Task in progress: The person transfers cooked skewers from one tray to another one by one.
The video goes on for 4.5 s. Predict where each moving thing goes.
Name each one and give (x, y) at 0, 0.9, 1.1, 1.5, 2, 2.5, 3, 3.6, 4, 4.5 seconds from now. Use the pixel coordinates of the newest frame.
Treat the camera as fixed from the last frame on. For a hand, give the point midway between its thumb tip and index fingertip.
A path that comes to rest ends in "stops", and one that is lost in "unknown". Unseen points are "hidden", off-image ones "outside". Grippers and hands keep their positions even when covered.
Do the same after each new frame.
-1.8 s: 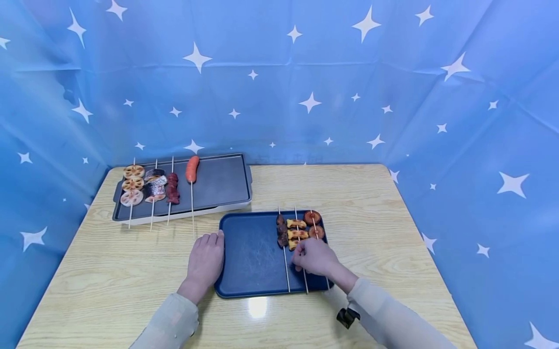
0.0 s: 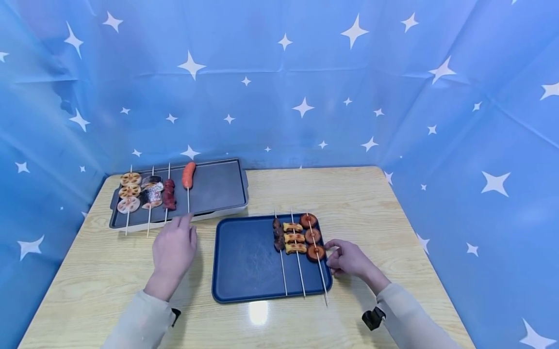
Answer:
sausage skewer: (188, 182) (188, 182) (188, 182) (188, 182) (189, 180) (191, 171) (213, 173) (247, 190) (261, 208) (261, 223)
left hand: (199, 221) (198, 224) (199, 225) (198, 224) (199, 223) (203, 221) (220, 226) (246, 244) (258, 263) (261, 280)

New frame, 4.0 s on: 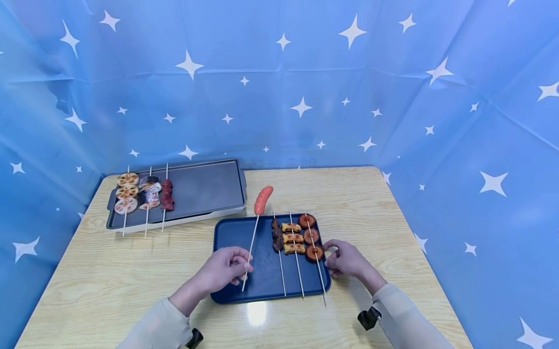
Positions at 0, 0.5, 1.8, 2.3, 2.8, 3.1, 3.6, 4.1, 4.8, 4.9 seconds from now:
sausage skewer: (259, 208) (259, 224) (265, 240) stops
left hand: (257, 264) (259, 281) (279, 300) (280, 303) (284, 290) (283, 286) (266, 271) (216, 235) (166, 222) (166, 222)

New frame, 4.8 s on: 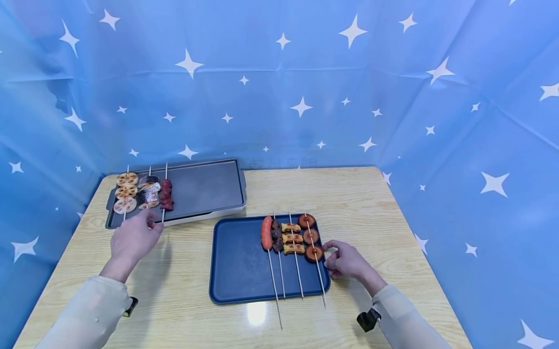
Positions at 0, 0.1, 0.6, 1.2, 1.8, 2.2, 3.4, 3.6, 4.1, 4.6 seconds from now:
dark red meat skewer: (166, 196) (166, 196) (166, 196) (166, 196) (166, 195) (167, 196) (179, 191) (186, 192) (206, 198) (223, 206)
left hand: (165, 222) (165, 222) (167, 224) (169, 222) (169, 222) (169, 222) (182, 220) (187, 221) (203, 228) (215, 237)

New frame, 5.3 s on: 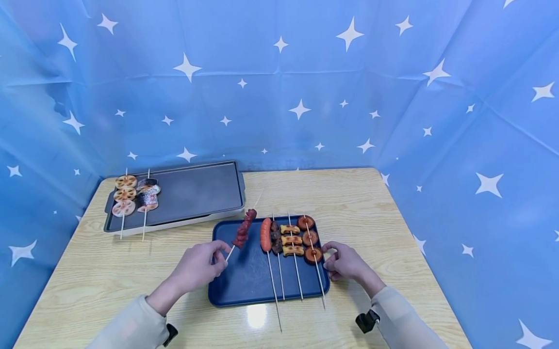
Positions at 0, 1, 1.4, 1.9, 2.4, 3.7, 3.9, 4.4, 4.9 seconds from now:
dark red meat skewer: (245, 228) (246, 248) (252, 254) stops
left hand: (234, 258) (242, 280) (250, 285) (254, 287) (260, 287) (263, 288) (264, 288) (258, 278) (237, 247)

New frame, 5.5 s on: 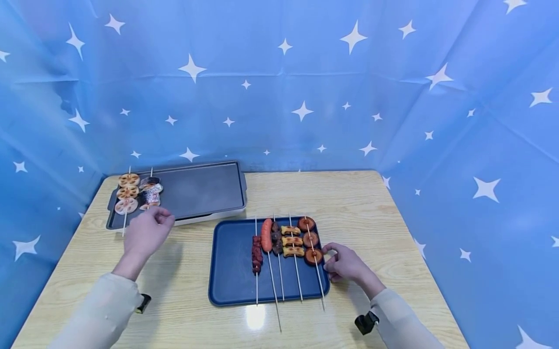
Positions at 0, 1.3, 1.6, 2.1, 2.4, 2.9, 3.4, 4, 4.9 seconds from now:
silver and black fish skewer: (150, 195) (150, 195) (151, 194) (151, 195) (150, 195) (150, 193) (151, 190) (158, 184) (189, 183)
left hand: (177, 217) (150, 228) (151, 229) (151, 227) (151, 225) (152, 226) (155, 222) (167, 218) (197, 225)

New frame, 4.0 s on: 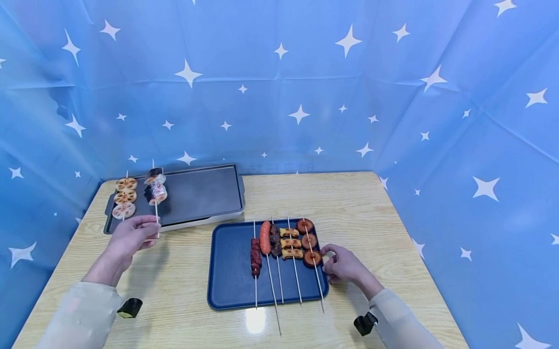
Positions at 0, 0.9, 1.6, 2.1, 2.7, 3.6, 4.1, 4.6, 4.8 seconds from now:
silver and black fish skewer: (155, 188) (186, 187) (218, 199) (238, 217) (247, 241) (235, 247) (239, 249) stops
left hand: (165, 223) (195, 229) (214, 246) (227, 263) (231, 285) (230, 293) (239, 292) (240, 295) (241, 297)

